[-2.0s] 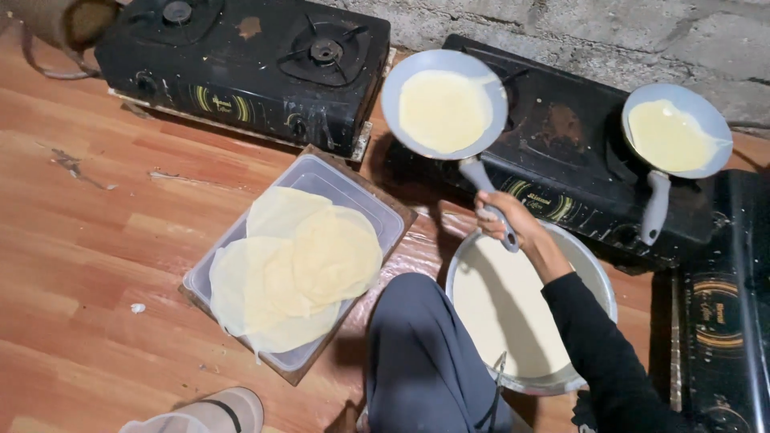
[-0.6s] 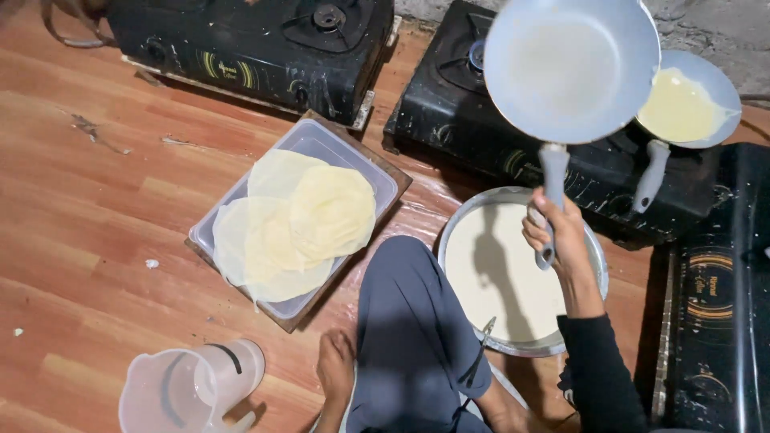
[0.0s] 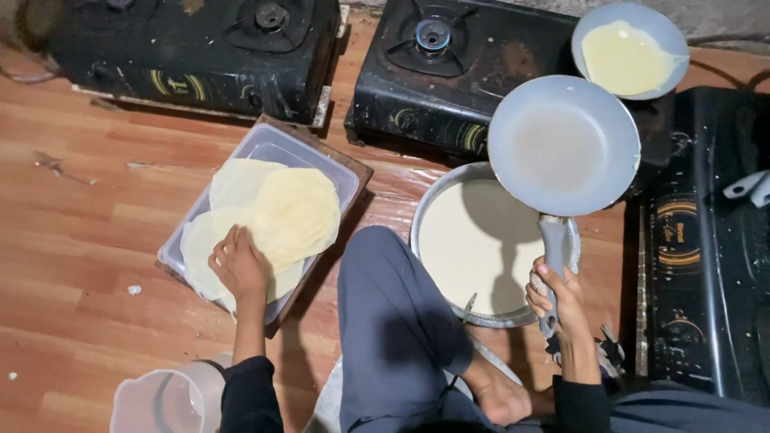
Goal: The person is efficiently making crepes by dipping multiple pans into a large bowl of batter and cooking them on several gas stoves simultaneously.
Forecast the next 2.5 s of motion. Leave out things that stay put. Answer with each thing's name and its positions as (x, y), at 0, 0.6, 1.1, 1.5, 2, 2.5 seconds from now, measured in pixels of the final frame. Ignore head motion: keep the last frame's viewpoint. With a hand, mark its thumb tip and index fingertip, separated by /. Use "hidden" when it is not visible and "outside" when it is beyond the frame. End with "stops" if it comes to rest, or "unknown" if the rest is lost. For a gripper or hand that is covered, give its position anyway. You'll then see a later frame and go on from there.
grey frying pan: (563, 152) (547, 188) (505, 140) (506, 164) (501, 190) (475, 196)
long metal ladle: (468, 309) (475, 317) (479, 323) (544, 321) (565, 318) (531, 302)
left hand: (250, 247)/(247, 232) (542, 295)/(540, 301) (479, 259)/(475, 266) (474, 269)/(469, 275) (471, 280)/(465, 290) (460, 281)/(455, 295)
right hand: (542, 267)/(538, 270) (497, 316)/(499, 313) (470, 337)/(471, 323) (541, 312)/(530, 313) (556, 317)/(551, 326) (527, 299)/(522, 311)

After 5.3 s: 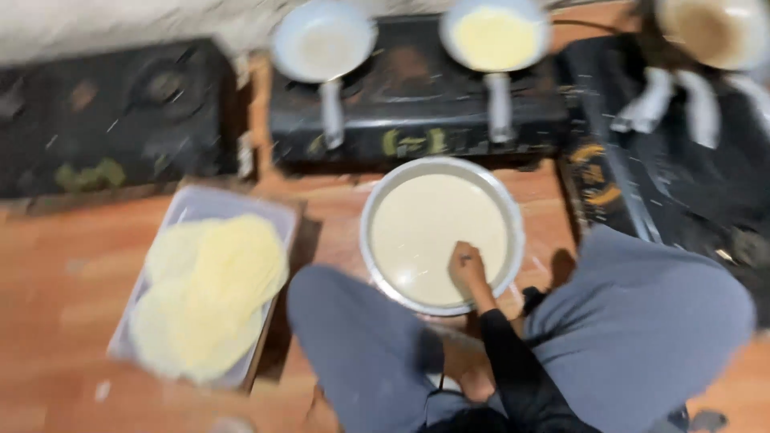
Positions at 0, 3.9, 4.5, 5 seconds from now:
grey frying pan: (324, 46) (324, 46) (331, 54) (353, 70)
long metal ladle: (467, 267) (466, 270) (476, 244) (480, 229)
right hand: (458, 251)/(455, 256) (461, 288)/(471, 301) (476, 257)/(475, 254) (482, 231)/(482, 244)

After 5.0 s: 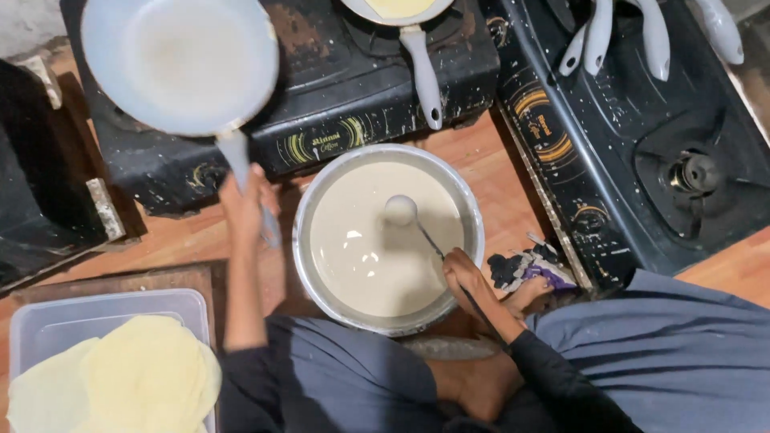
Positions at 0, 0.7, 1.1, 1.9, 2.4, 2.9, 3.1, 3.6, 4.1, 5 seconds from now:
grey frying pan: (183, 60) (330, 236) (366, 265) (406, 262) (376, 244) (376, 262) (389, 277) (413, 283) (414, 280) (351, 212)
long metal ladle: (442, 256) (475, 286) (486, 266) (490, 299) (479, 329) (484, 340) (489, 330) (511, 318) (522, 302) (557, 353)
left hand: (254, 167)/(258, 185) (363, 320)/(361, 322) (381, 347)/(380, 344) (426, 358)/(424, 360) (395, 343)/(391, 336) (382, 347)/(377, 349) (388, 349)/(390, 356) (405, 345)/(405, 354) (417, 356)/(415, 369) (396, 328)/(391, 324)
right hand: (446, 260)/(448, 276) (471, 280)/(467, 291) (494, 269)/(487, 278) (502, 336)/(499, 331) (487, 365)/(487, 366) (490, 378)/(505, 380) (496, 367)/(508, 366) (509, 348)/(521, 347) (518, 342)/(514, 326) (598, 400)/(590, 418)

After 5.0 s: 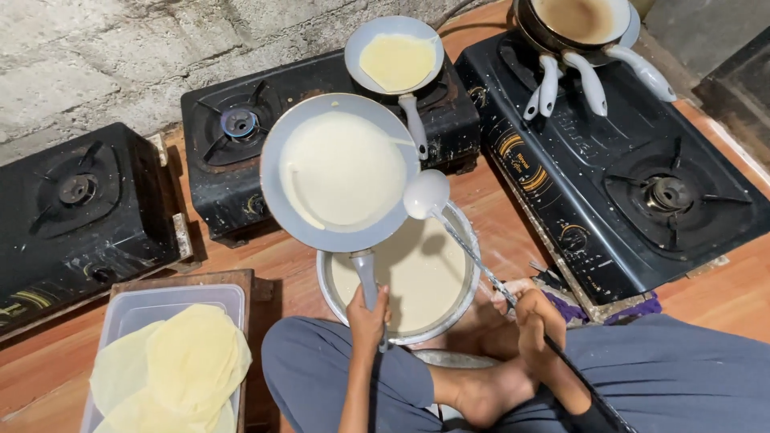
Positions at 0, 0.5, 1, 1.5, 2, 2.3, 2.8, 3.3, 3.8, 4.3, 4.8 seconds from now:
grey frying pan: (340, 178) (293, 189) (302, 219) (336, 248) (263, 107) (216, 95) (225, 91) (224, 106) stops
grey frying pan: (395, 59) (395, 59) (395, 59) (395, 59) (395, 59) (395, 59) (395, 59) (395, 59) (395, 59) (401, 50) (218, 173)
long metal ladle: (496, 285) (502, 303) (500, 308) (496, 302) (480, 301) (454, 301) (445, 279) (451, 301) (423, 331) stops
thin yellow crepe: (397, 61) (397, 61) (397, 61) (397, 61) (397, 61) (397, 61) (397, 61) (397, 61) (397, 61) (396, 55) (203, 186)
left hand: (387, 290)/(384, 291) (330, 298)/(324, 295) (303, 312)/(302, 324) (292, 324)/(287, 338) (274, 208)/(277, 215) (246, 162)/(247, 169) (247, 160)/(250, 165) (241, 226)/(258, 233) (331, 340)/(329, 338) (316, 334)/(314, 336) (324, 331)/(329, 340)
right hand: (527, 314)/(520, 327) (528, 324)/(519, 331) (520, 319)/(515, 328) (518, 315)/(509, 316) (494, 308)/(488, 310) (468, 306)/(463, 306) (453, 279)/(448, 261) (440, 304)/(442, 285) (446, 144)/(443, 143) (415, 98)/(416, 108) (328, 216)/(329, 230)

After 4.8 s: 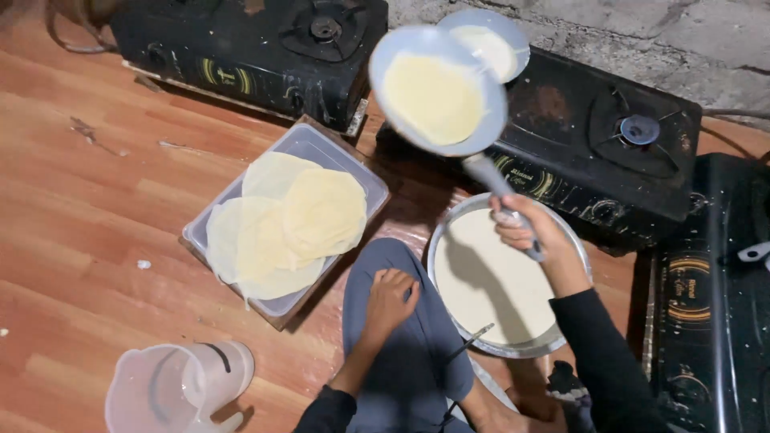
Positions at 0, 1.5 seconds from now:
grey frying pan: (439, 96) (491, 196)
thin yellow crepe: (433, 97) (336, 207)
left hand: (418, 279)/(415, 289) (503, 272)/(507, 273)
right hand: (510, 196)/(499, 207) (480, 309)/(477, 304)

